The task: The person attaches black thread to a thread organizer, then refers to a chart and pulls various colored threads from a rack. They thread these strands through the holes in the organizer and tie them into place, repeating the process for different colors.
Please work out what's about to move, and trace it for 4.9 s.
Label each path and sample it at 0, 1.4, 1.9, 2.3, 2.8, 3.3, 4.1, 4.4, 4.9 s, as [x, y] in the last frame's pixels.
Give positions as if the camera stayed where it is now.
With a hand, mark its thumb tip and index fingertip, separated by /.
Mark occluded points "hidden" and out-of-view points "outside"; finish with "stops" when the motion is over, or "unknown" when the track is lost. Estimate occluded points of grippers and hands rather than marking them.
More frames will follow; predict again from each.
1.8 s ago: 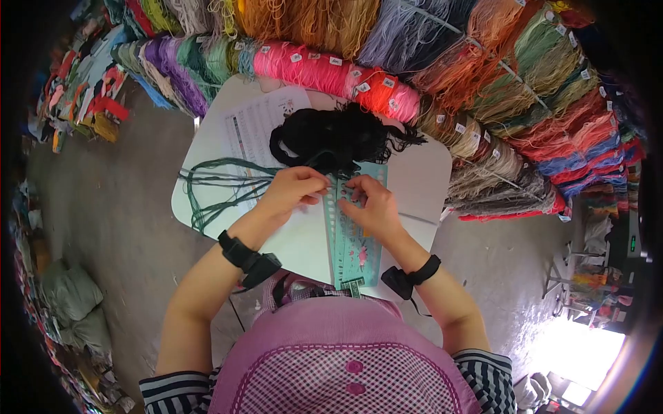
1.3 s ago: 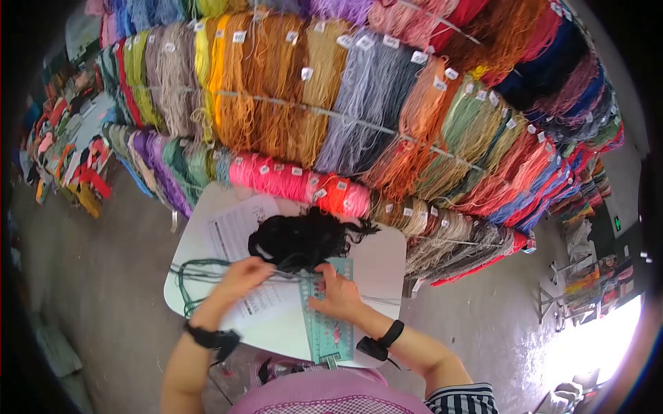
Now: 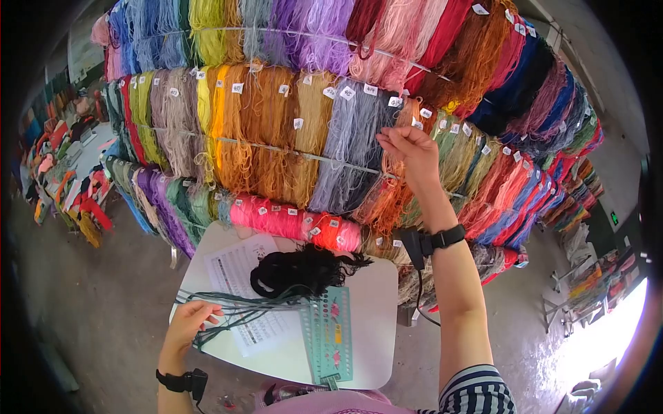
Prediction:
teal thread organizer cards: [327, 333] [328, 336] [310, 347] [305, 341] [297, 348] [274, 355] [191, 308] [157, 292] [90, 253]
dark gray-green thread strands: [236, 307] [234, 278] stops
gray thread strand: [381, 140] [376, 320] [329, 306] [318, 303] [287, 300] [249, 317] hidden hidden hidden
left hand: [208, 307]/[217, 309] [320, 310]/[321, 308] [326, 309]/[327, 307] [311, 299]/[315, 300] [267, 291]/[267, 298] [217, 342]/[217, 334] [150, 128]/[149, 122] [156, 101]/[152, 97] [152, 103]/[152, 107]
right hand: [394, 132]/[391, 132] [335, 305]/[336, 305] [326, 320]/[333, 310] [324, 317]/[331, 306] [322, 321]/[326, 302] [316, 314]/[321, 296] [279, 308]/[293, 295] [267, 309]/[280, 301] [228, 281]/[236, 280]

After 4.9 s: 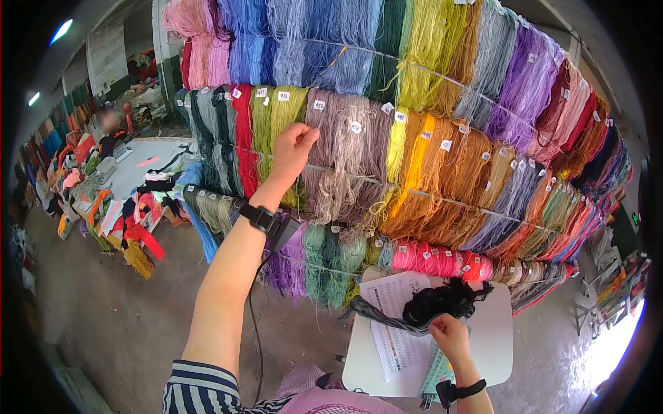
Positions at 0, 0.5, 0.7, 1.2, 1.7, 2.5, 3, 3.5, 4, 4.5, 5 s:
teal thread organizer cards: [437, 367] [437, 367] [437, 367] [437, 367] [437, 367] [437, 367] [476, 349] [471, 349] [466, 354] [455, 358] [448, 362]
taupe thread strand: [318, 127] [371, 262] [371, 225] [376, 233] [409, 221] [483, 349] [486, 354] [488, 354] [486, 353] [484, 353] [385, 305]
left hand: [317, 133]/[313, 137] [381, 309]/[384, 307] [369, 254]/[375, 248] [371, 236]/[379, 234] [349, 227]/[356, 235] [400, 315]/[399, 319] [440, 333]/[439, 336] [441, 334]/[440, 338] [445, 335]/[445, 334] [443, 328]/[444, 331] [343, 268]/[345, 272]
right hand: [432, 328]/[436, 325] [400, 242]/[386, 246] [385, 242]/[378, 245] [386, 242]/[380, 243] [423, 242]/[419, 245] [497, 329]/[496, 326] [444, 340]/[445, 337] [448, 339]/[446, 338] [442, 344]/[447, 337] [438, 345]/[450, 332] [434, 347]/[449, 329]

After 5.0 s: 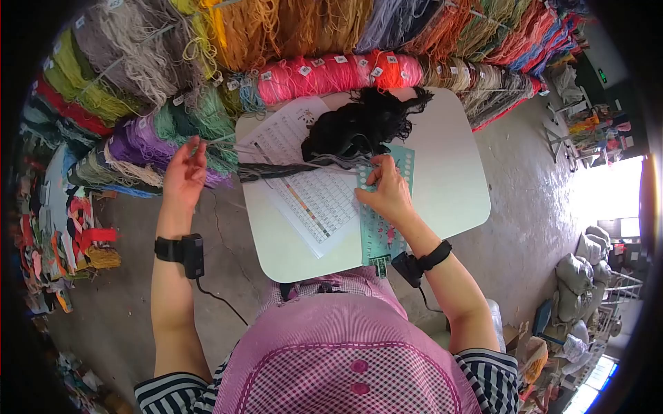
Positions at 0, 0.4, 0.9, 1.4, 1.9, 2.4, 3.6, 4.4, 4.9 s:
taupe thread strand: hidden [297, 175] [422, 183] [443, 215] [382, 174] [387, 176] [275, 159] stops
pale beige thread strand: hidden hidden hidden hidden hidden hidden [84, 36] [52, 86] [252, 206]
left hand: [191, 141]/[197, 144] [250, 145]/[305, 142] [227, 131]/[236, 134] [370, 171]/[375, 175] [382, 176]/[381, 179] [389, 185]/[390, 182] [100, 32]/[99, 33] [114, 67]/[117, 69] [306, 181]/[308, 169]
right hand: [362, 193]/[377, 162] [298, 179]/[305, 169] [555, 192]/[551, 193] [393, 176]/[392, 177] [381, 190]/[390, 178] [373, 195]/[395, 164] [362, 199]/[376, 173] [354, 180]/[359, 164] [419, 139]/[418, 142]

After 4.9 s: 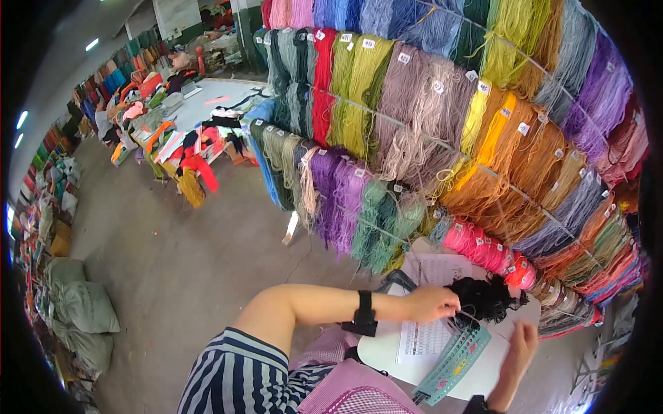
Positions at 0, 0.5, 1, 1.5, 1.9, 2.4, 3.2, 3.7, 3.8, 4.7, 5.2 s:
teal thread organizer cards: [453, 364] [453, 364] [452, 366] [454, 367] [457, 363] [453, 361] [461, 359] [467, 348] [465, 345] [432, 348] [413, 304]
printed paper chart: [427, 300] [427, 300] [427, 300] [427, 300] [427, 300] [427, 300] [434, 306] [434, 297] [433, 294] [413, 291] [346, 170]
pale beige thread strand: [471, 317] [508, 375] [504, 347] [504, 346] [511, 338] [487, 309] [470, 295] [470, 295] [470, 295] hidden hidden
left hand: [450, 314]/[455, 308] [472, 334]/[473, 333] [470, 343]/[467, 340] [473, 342]/[472, 342] [473, 332]/[472, 335] [453, 293]/[446, 295] [408, 295]/[417, 280] [405, 277]/[423, 264] [405, 274]/[423, 261] [407, 247]/[406, 241] [296, 76]/[300, 71]
right hand: [518, 327]/[516, 328] [517, 372]/[519, 370] [473, 347]/[473, 346] [468, 351]/[474, 347] [464, 350]/[473, 346] [458, 351]/[475, 343] [451, 370]/[473, 364] [470, 354]/[473, 349] [470, 351]/[472, 345] [431, 345]/[449, 327] [432, 296]/[439, 290]

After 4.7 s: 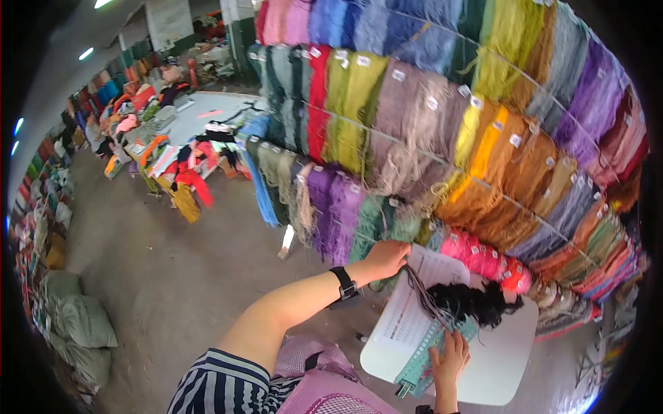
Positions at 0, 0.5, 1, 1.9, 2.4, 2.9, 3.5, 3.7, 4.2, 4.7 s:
teal thread organizer cards: [433, 355] [411, 313] stops
printed paper chart: [412, 302] [359, 201] stops
sage green thread strand: hidden hidden [300, 66] [303, 68] [297, 88] [305, 98] [303, 97] [301, 106] [300, 109] [304, 111]
left hand: [404, 260]/[403, 254] [292, 94]/[296, 89] [298, 71]/[298, 66] [302, 69]/[297, 70] [295, 97]/[289, 98] [290, 113]/[291, 110] [295, 88]/[294, 90] [299, 122]/[304, 125] [296, 109]/[307, 111] [298, 112]/[308, 114]
right hand: [431, 352]/[449, 334] [431, 306]/[437, 299] [357, 230]/[362, 227] [333, 212]/[336, 212] [329, 195]/[331, 195] [309, 123]/[307, 126] [308, 122]/[308, 126] [307, 120]/[307, 124] stops

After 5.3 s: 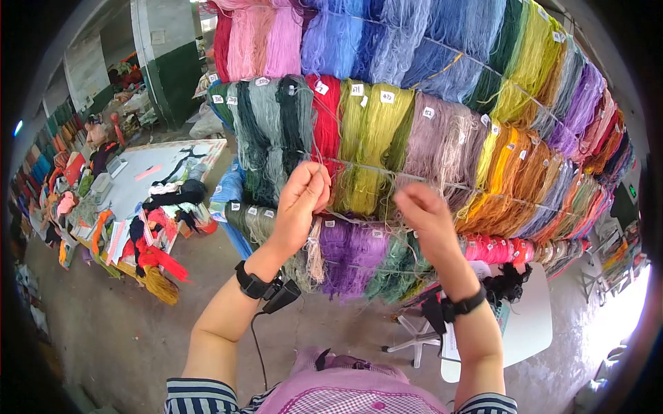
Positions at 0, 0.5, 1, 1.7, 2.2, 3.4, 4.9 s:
teal thread organizer cards: [500, 317] [500, 317] [500, 317] [497, 340] stops
sage green thread strand: [357, 217] [527, 318] [507, 323] [486, 320] [485, 317] [485, 318] [496, 312]
left hand: [321, 178]/[330, 187] [449, 303]/[445, 306] [482, 318]/[478, 321] [485, 321]/[484, 320] [483, 313]/[484, 314] [483, 318]/[483, 317] [489, 306]/[492, 309]
right hand: [405, 197]/[403, 200] [588, 326]/[586, 329] [529, 323]/[528, 318] [487, 328]/[491, 321] [485, 328]/[489, 320] [487, 322]/[486, 319] [481, 330]/[494, 310]

